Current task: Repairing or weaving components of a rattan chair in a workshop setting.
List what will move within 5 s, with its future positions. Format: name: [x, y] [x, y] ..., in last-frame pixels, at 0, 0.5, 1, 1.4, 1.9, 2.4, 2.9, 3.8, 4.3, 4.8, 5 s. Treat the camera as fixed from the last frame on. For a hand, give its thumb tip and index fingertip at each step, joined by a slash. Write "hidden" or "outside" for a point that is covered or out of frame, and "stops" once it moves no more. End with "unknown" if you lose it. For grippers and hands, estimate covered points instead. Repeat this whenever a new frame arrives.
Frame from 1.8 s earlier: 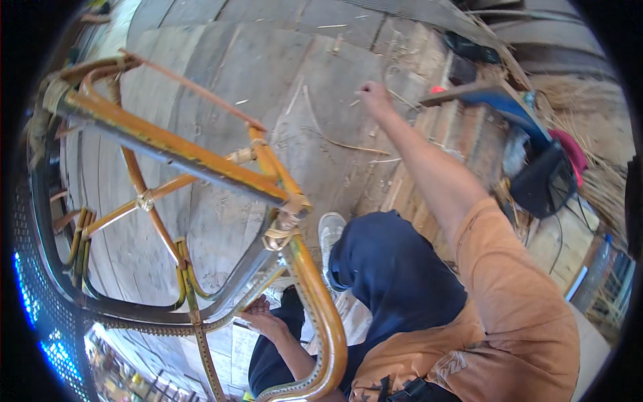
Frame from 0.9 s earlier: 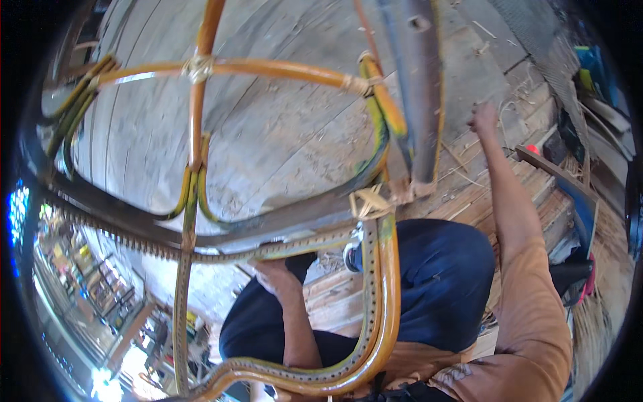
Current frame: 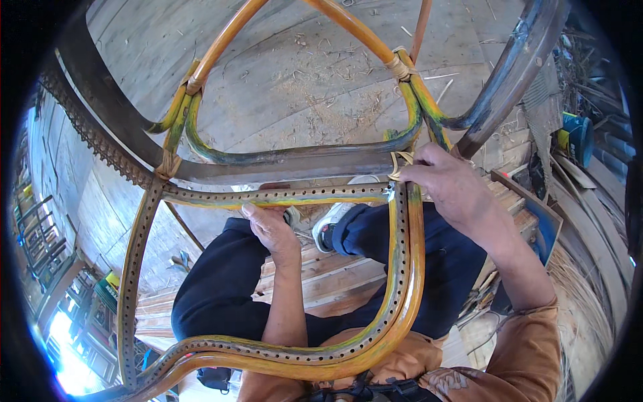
rattan chair frame: [281, 166] [290, 164] [287, 165] [286, 168] [271, 178] stops
short rattan peg: [451, 183] [423, 184] [396, 186] [391, 185] [393, 189] [392, 189] [390, 192] hidden hidden hidden hidden
left hand: [244, 207]/[264, 187] [248, 205]/[265, 187] [244, 208]/[261, 188] [243, 208]/[261, 189] [246, 212]/[250, 201] [262, 211]/[241, 206] [249, 210]/[248, 196] [237, 216]/[246, 202] [237, 216]/[249, 199] [237, 212]/[243, 192] [237, 212]/[243, 192]
right hand: [429, 185]/[413, 176] [412, 180]/[407, 169] [406, 183]/[405, 168] [396, 180]/[398, 171] [405, 182]/[407, 178] [403, 185]/[404, 180] [405, 193]/[403, 185] [405, 195]/[401, 186] [410, 189]/[405, 181] [405, 195]/[400, 187] [405, 192]/[405, 185]

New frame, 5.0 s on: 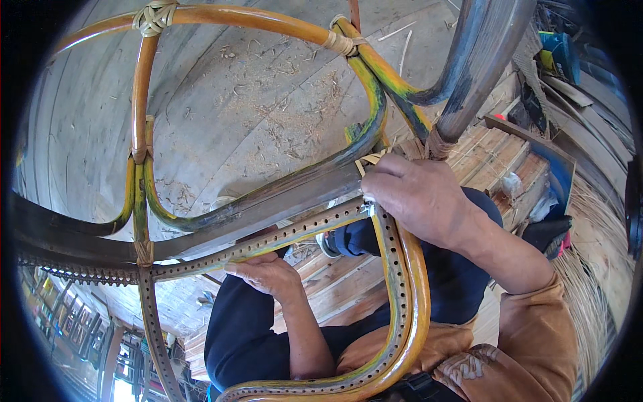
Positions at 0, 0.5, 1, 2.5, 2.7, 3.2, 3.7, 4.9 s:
rattan chair frame: [246, 216] [240, 204] [208, 165] [221, 241] [221, 241] [230, 225] [236, 224] [222, 238]
thin pointed stick tool: hidden hidden hidden [366, 160] [380, 253] [409, 165] [386, 178] [373, 191]
left hand: [224, 269]/[226, 239] [226, 260]/[232, 228] [203, 245]/[234, 212] [340, 255]/[347, 247] [361, 265]/[362, 253] [278, 246]/[286, 220] [277, 244]/[283, 222] [309, 224]/[327, 211]
right hand: [384, 201]/[382, 193] [387, 194]/[387, 187] [542, 222]/[539, 221] [473, 241]/[457, 158] [531, 129]/[406, 156] [507, 47]/[445, 85] [429, 57]/[382, 118] [453, 26]/[406, 100]

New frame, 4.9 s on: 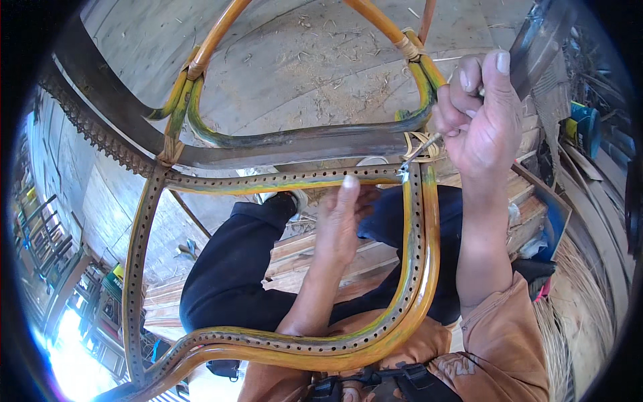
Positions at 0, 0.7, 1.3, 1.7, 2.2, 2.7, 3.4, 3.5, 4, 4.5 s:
rattan chair frame: [276, 151] [295, 148] [283, 154] [244, 166] [169, 23] outside outside outside outside outside
thin pointed stick tool: [434, 139] [432, 139] [524, 161] [535, 210] [520, 234] [497, 180] [501, 169] [501, 170] [528, 185] [544, 182]
left hand: [344, 178]/[357, 177] [368, 173]/[373, 167] [368, 208]/[344, 186] [332, 167]/[317, 138] outside outside outside outside outside outside
right hand: [508, 54]/[471, 86] [484, 52]/[453, 88] unknown

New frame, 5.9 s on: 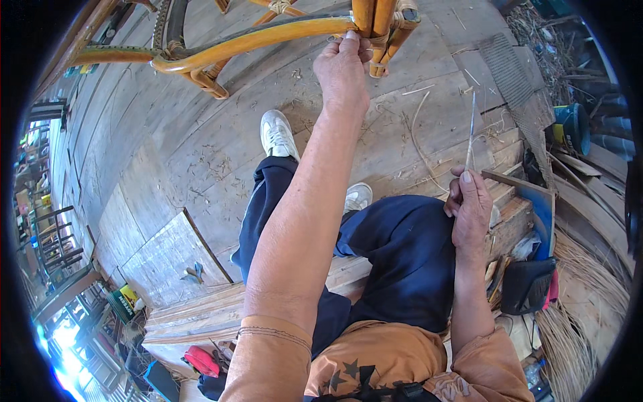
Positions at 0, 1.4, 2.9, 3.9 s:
rattan chair frame: [221, 48] [221, 54] [211, 11] [154, 48]
thin pointed stick tool: [471, 141] [467, 140] [446, 47] outside
left hand: [352, 33]/[360, 38] [346, 40]/[298, 16] [204, 60]/[222, 47] [179, 134]/[214, 105]
right hand: [467, 173]/[454, 171] [467, 173]/[454, 172] [448, 35]/[434, 32] outside

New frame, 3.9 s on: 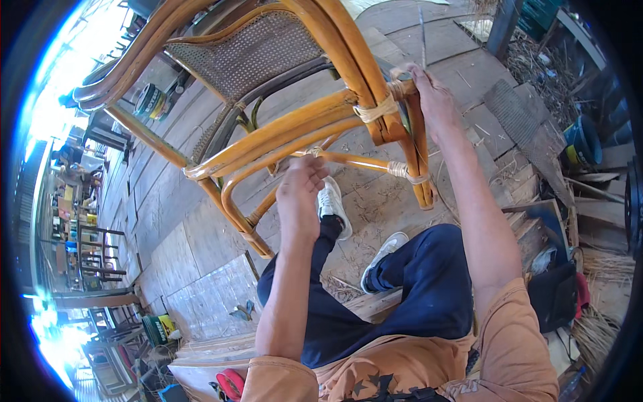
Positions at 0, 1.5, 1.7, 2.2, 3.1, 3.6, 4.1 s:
rattan chair frame: [271, 116] [289, 100] [285, 96] [285, 91] [284, 89] [287, 91] [262, 118]
thin pointed stick tool: [423, 50] [408, 45] [405, 42] [416, 72] [377, 121] [372, 119] hidden
left hand: [286, 165]/[302, 155] [331, 85]/[313, 78] [323, 80]/[312, 76] [331, 87]/[308, 77] [329, 88]/[308, 77] [332, 87]/[307, 76] [351, 86]/[322, 81]
right hand: [418, 70]/[411, 70] [405, 53]/[409, 64] [403, 55]/[409, 65] [430, 105]/[428, 109] [408, 152]/[405, 143] [398, 151]/[395, 142] [447, 152]/[443, 146]

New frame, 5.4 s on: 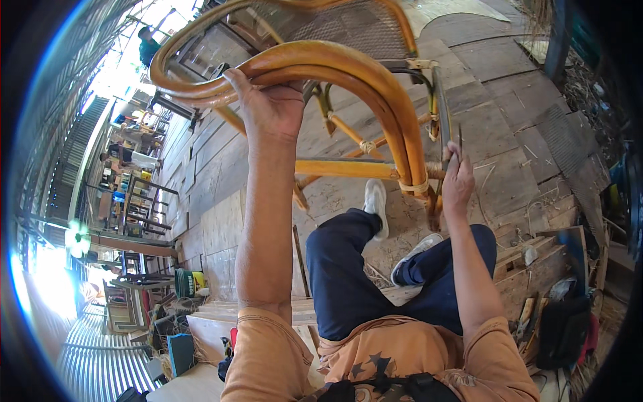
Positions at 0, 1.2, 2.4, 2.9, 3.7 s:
rattan chair frame: [337, 100] [326, 111] [340, 106] [338, 95] [338, 122]
thin pointed stick tool: [460, 146] [552, 135] [530, 268] [507, 301] hidden
left hand: [221, 78]/[255, 54] [241, 176]/[242, 174] [235, 143]/[243, 143] [221, 104]/[224, 112] [278, 105]/[298, 101]
right hand: [450, 154]/[449, 145] [549, 121]/[544, 107] [535, 276]/[540, 270] [502, 320]/[506, 316] [540, 289]/[542, 288]

